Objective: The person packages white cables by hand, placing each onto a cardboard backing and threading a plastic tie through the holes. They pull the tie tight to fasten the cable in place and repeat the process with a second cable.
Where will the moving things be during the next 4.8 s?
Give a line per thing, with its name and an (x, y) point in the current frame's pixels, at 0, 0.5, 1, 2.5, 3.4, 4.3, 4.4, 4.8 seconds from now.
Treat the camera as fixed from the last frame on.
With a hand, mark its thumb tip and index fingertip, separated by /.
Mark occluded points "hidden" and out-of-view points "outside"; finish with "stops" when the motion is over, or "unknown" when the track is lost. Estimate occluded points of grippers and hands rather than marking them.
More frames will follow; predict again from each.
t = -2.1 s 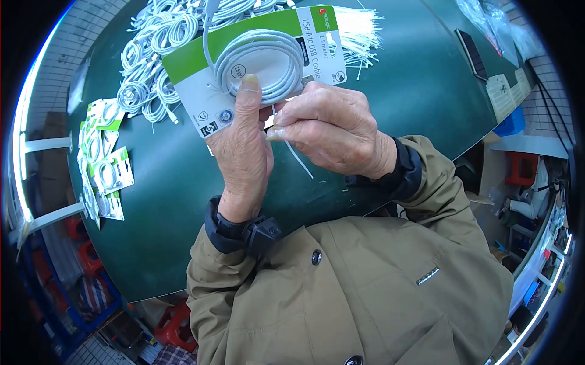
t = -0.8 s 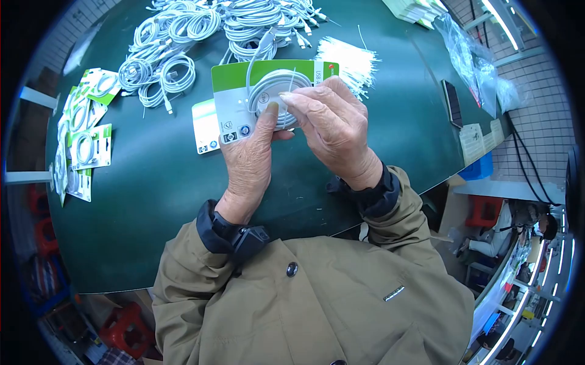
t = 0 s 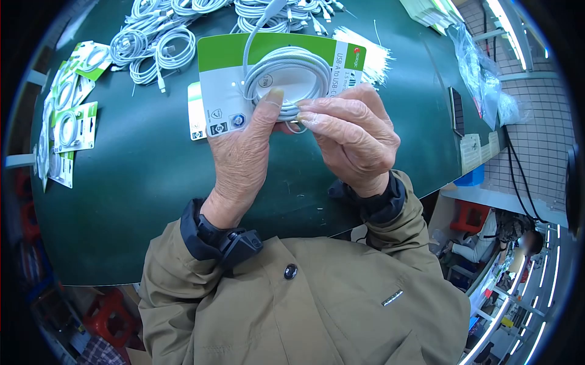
green and white backing card: (280, 80) (281, 80) (281, 83) (281, 81) (330, 116) (315, 132) (315, 133) (310, 121)
coiled white USB cable: (286, 82) (287, 82) (288, 84) (285, 83) (328, 123) (307, 135) (308, 135) (300, 124)
left hand: (276, 93)/(265, 74) (278, 92)/(267, 75) (278, 91)/(269, 77) (273, 92)/(262, 75) (316, 127)/(304, 90) (309, 160)/(302, 117) (307, 161)/(298, 117) (302, 146)/(295, 111)
right hand: (306, 122)/(303, 116) (305, 118)/(305, 114) (304, 118)/(304, 111) (353, 82)/(355, 76) (334, 152)/(327, 126) (298, 108)/(300, 103) (301, 106)/(303, 102) (298, 105)/(301, 98)

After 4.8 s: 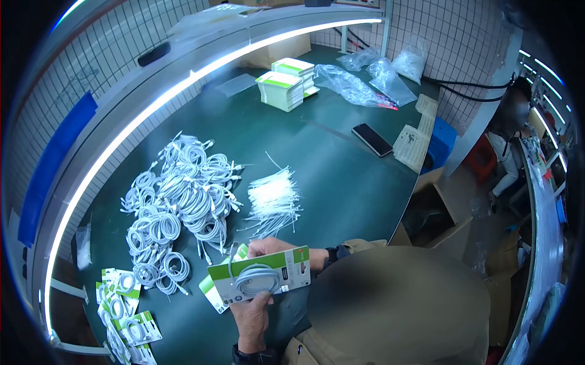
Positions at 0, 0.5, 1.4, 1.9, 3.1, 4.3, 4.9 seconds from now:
green and white backing card: (261, 274) (267, 289) (240, 270) (254, 283) (250, 279) (246, 283) (245, 284)
coiled white USB cable: (257, 279) (260, 300) (235, 273) (245, 285) stops
white plastic zip tie: hidden (254, 277) (241, 286) hidden hidden hidden hidden
left hand: (265, 289)/(250, 274) (258, 295)/(250, 294) (219, 288)/(215, 278) (226, 282)/(210, 273) (243, 289)/(237, 273) (242, 289)/(240, 286) (242, 289)/(240, 285)
right hand: (251, 269)/(252, 262) (249, 263)/(253, 264) (252, 262)/(249, 247) (255, 267)/(249, 257) (251, 273)/(251, 264) (256, 276)/(257, 270) (255, 277)/(254, 271)

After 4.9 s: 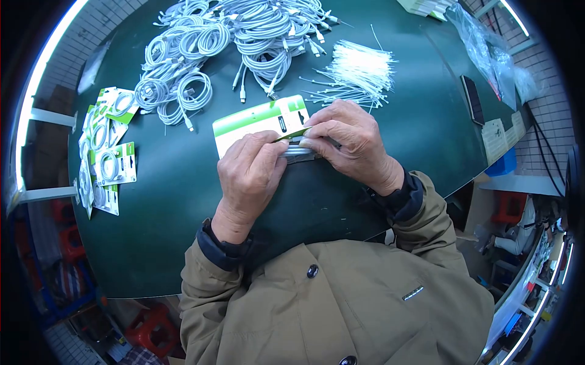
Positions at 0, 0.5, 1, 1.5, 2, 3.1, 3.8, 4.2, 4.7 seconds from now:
green and white backing card: (288, 146) (287, 149) (315, 165) (316, 165) (317, 159) (328, 170) stops
coiled white USB cable: (292, 151) (290, 152) (310, 170) (311, 170) (315, 167) (320, 177) stops
white plastic zip tie: hidden hidden hidden hidden (342, 90) (325, 138) (319, 139) (316, 153) (318, 171)
left hand: (278, 152)/(281, 144) (277, 151)/(280, 143) (289, 169)/(297, 161) (289, 170)/(297, 162) (293, 168)/(301, 162) (301, 174)/(306, 173) stops
right hand: (307, 144)/(313, 135) (306, 142)/(310, 134) (354, 104)/(355, 98) (347, 105)/(352, 101) (356, 90)/(354, 86) (327, 114)/(327, 121) (319, 121)/(321, 129) (317, 133)/(317, 140) (316, 140)/(315, 142)

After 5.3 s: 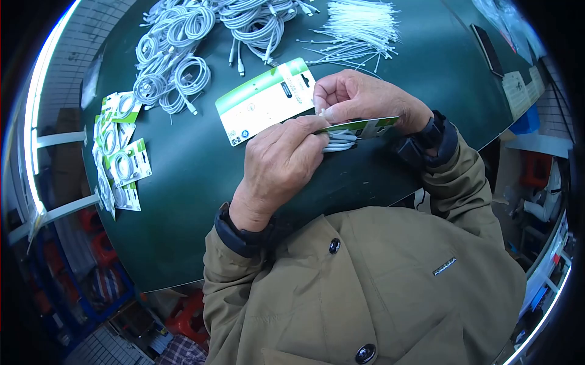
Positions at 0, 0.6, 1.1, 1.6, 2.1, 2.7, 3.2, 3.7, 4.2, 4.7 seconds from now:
green and white backing card: (336, 130) (314, 128) (303, 137) (310, 137) (318, 145) (324, 145) (325, 145) (325, 145) (324, 145) (319, 148)
coiled white USB cable: (335, 141) (313, 139) (302, 141) (310, 136) (317, 141) (324, 142) (325, 143) (326, 142) (325, 143) (320, 144)
white plastic zip tie: (324, 115) (298, 99) (286, 99) (287, 95) (298, 100) (296, 105) (296, 100) (297, 94) (297, 93) (304, 127)
left hand: (318, 142)/(316, 142) (296, 137)/(297, 124) (287, 135)/(287, 120) (291, 132)/(293, 119) (298, 132)/(300, 123) (305, 132)/(307, 123) (308, 133)/(311, 125) (308, 134)/(310, 128) (308, 133)/(309, 127) (306, 131)/(306, 121)
right hand: (325, 120)/(323, 117) (339, 72)/(334, 62) (310, 128)/(305, 118) (300, 102)/(300, 90) (299, 109)/(307, 103) (295, 109)/(302, 99) (300, 104)/(304, 97) (296, 101)/(303, 92) (298, 102)/(301, 93) (309, 131)/(297, 126)

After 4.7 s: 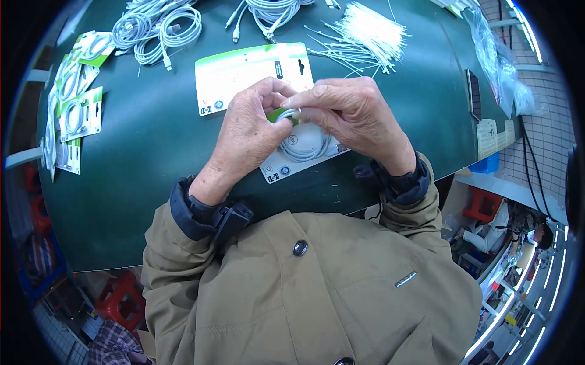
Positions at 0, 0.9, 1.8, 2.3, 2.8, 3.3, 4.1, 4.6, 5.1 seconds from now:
green and white backing card: (302, 139) (291, 130) (285, 127) (285, 128) (289, 127) (317, 121) (318, 146) (325, 141) (329, 143)
coiled white USB cable: (303, 135) (290, 129) (281, 128) (283, 130) (284, 131) (294, 129) (304, 153) (318, 147) (323, 149)
white plastic zip tie: (298, 111) (293, 113) (288, 110) (286, 110) (280, 110) (273, 109) (296, 112) (308, 113) (307, 117)
left hand: (292, 117)/(295, 107) (278, 117)/(284, 108) (265, 117)/(275, 106) (269, 117)/(276, 106) (271, 115)/(279, 104) (276, 111)/(279, 97) (282, 142)/(310, 116) (296, 154)/(325, 133) (307, 154)/(315, 139)
right hand: (301, 118)/(291, 108) (310, 119)/(301, 116) (302, 117)/(303, 118) (298, 118)/(296, 118) (297, 123)/(295, 121) (311, 128)/(299, 97) (305, 117)/(314, 109) (324, 110)/(321, 110) (323, 111)/(322, 113)

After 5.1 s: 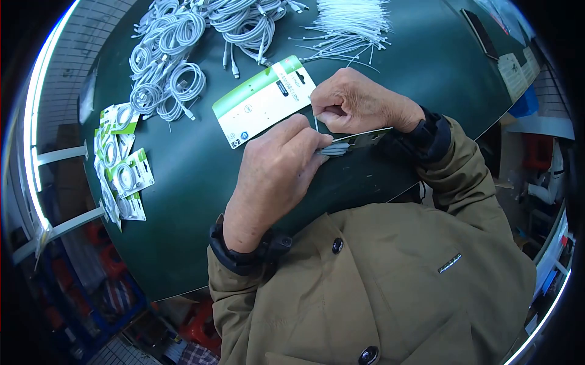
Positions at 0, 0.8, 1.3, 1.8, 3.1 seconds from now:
green and white backing card: (336, 142) (310, 128) (295, 125) (296, 126) (298, 133)
coiled white USB cable: (333, 149) (306, 135) (294, 131) (296, 130) (298, 140)
left hand: (321, 158)/(321, 143) (299, 145)/(294, 122) (290, 138)/(285, 116) (289, 137)/(291, 111) (289, 130)/(282, 125)
right hand: (328, 112)/(329, 114) (336, 56)/(327, 57) (321, 119)/(317, 112) (317, 117)/(311, 108) (316, 116)/(314, 112)

